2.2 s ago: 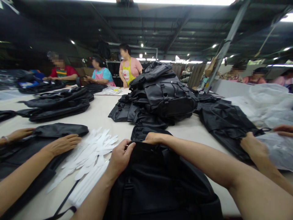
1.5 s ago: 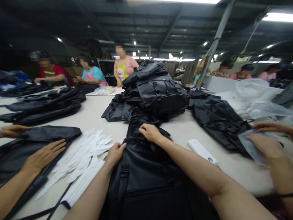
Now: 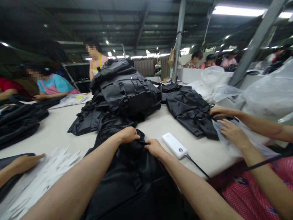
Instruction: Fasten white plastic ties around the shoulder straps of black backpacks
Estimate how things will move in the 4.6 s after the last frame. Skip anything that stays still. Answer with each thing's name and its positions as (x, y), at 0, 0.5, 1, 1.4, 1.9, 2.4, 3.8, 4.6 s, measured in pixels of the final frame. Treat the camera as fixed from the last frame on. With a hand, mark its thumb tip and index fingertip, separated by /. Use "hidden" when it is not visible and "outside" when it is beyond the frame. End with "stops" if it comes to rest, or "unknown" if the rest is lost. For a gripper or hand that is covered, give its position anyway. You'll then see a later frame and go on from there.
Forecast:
black backpack with buckled flap: (126, 180) (123, 184) (123, 182) (124, 182) (126, 183) (124, 175) (127, 174) (126, 181)
left hand: (140, 139)/(135, 142) (135, 140)/(135, 141) (138, 135)/(138, 139) (138, 136)/(137, 141) (140, 132)/(139, 138) (135, 135)/(134, 136) (105, 140)/(103, 143) (112, 154)/(112, 147)
right hand: (146, 148)/(143, 150) (142, 142)/(141, 147) (142, 140)/(143, 145) (143, 140)/(144, 146) (141, 146)/(142, 150) (145, 147)/(146, 150) (139, 134)/(143, 135) (139, 127)/(143, 131)

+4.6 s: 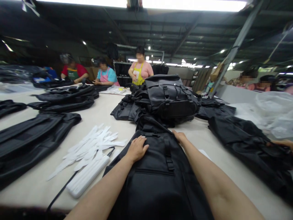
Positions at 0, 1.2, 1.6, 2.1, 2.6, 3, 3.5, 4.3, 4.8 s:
black backpack with buckled flap: (153, 174) (158, 182) (159, 190) (155, 189) (153, 188) (155, 188) (154, 182) (156, 188) (156, 187)
left hand: (148, 145)/(148, 139) (133, 151)/(130, 154) (135, 159)/(132, 156) (137, 161)/(131, 156) (135, 161)/(133, 156) (138, 156)/(133, 155) (138, 157)/(134, 155) (134, 158)/(135, 155) (135, 158)/(136, 155)
right hand: (173, 130)/(175, 135) (163, 135)/(165, 129) (161, 125)/(161, 121) (158, 146)/(156, 141) (160, 146)/(158, 142) (156, 142)/(152, 139) (133, 130)/(133, 131) (144, 146)/(135, 148) (142, 147)/(136, 148)

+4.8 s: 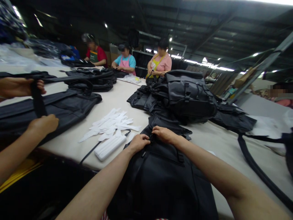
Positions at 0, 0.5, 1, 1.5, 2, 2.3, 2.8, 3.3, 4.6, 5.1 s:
black backpack with buckled flap: (166, 170) (165, 170) (165, 171) (165, 172) (166, 173) (165, 172) (162, 168) (162, 168) (159, 166) (161, 169)
left hand: (149, 142)/(150, 140) (150, 142)/(150, 141) (149, 142)/(149, 141) (150, 142)/(150, 141) (150, 143)/(150, 141) (155, 141)/(151, 137) (153, 139)/(152, 139) (149, 145)/(149, 140) (151, 146)/(151, 141) (142, 141)/(141, 143)
right hand: (157, 135)/(151, 134) (154, 135)/(150, 135) (157, 134)/(152, 135) (156, 136)/(152, 135) (156, 139)/(152, 140) (156, 140)/(150, 137) (157, 133)/(156, 137) (153, 137)/(154, 140) (154, 135)/(156, 144) (160, 148)/(158, 148)

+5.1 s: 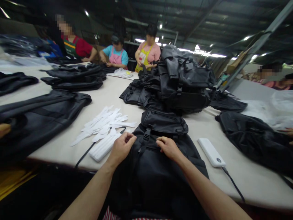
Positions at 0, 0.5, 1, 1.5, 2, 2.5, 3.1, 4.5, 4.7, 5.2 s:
black backpack with buckled flap: (158, 162) (165, 170) (166, 176) (163, 167) (163, 165) (166, 165) (162, 164) (160, 162) stops
left hand: (136, 138)/(136, 139) (142, 169)/(143, 171) (162, 192)/(163, 195) (136, 152)/(137, 152) (146, 143)/(148, 131) (152, 134)/(154, 128) (179, 138)/(177, 140) (175, 143)/(174, 141) stops
right hand: (156, 142)/(154, 142) (152, 158)/(148, 156) (155, 152)/(150, 146) (156, 148)/(151, 144) (145, 166)/(140, 159) (189, 156)/(183, 152) (186, 142)/(183, 134) (183, 155)/(176, 147) (180, 152)/(176, 148) (179, 149)/(176, 150)

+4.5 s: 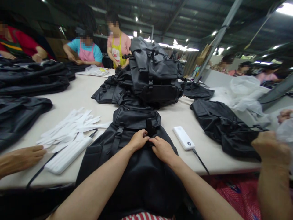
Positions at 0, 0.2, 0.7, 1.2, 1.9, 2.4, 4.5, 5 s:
black backpack with buckled flap: (134, 159) (134, 158) (133, 159) (134, 160) (132, 161) (135, 149) (135, 140) (136, 145)
left hand: (149, 137)/(148, 135) (150, 137)/(148, 135) (150, 137)/(147, 135) (151, 139)/(147, 136) (138, 131)/(140, 129) (120, 113)/(117, 117) (134, 120)/(134, 113) (133, 119)/(134, 113)
right hand: (155, 147)/(149, 141) (153, 145)/(149, 141) (151, 142)/(150, 143) (164, 212)/(161, 214) (154, 173)/(149, 171) (156, 116)/(156, 120) unknown

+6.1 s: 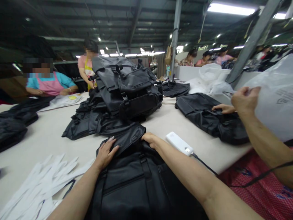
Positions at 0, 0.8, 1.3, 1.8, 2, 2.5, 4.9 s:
black backpack with buckled flap: (133, 177) (129, 176) (131, 181) (129, 184) (129, 183) (133, 190) outside
left hand: (117, 146)/(116, 139) (118, 147)/(116, 139) (115, 147)/(115, 141) (98, 152)/(97, 157) (102, 149)/(99, 153) (96, 150)/(93, 150) outside
right hand: (138, 138)/(137, 139) (141, 133)/(141, 133) (148, 138)/(146, 134) (146, 141)/(139, 131) (145, 139)/(137, 131) (148, 143)/(141, 136) (132, 149)/(128, 139)

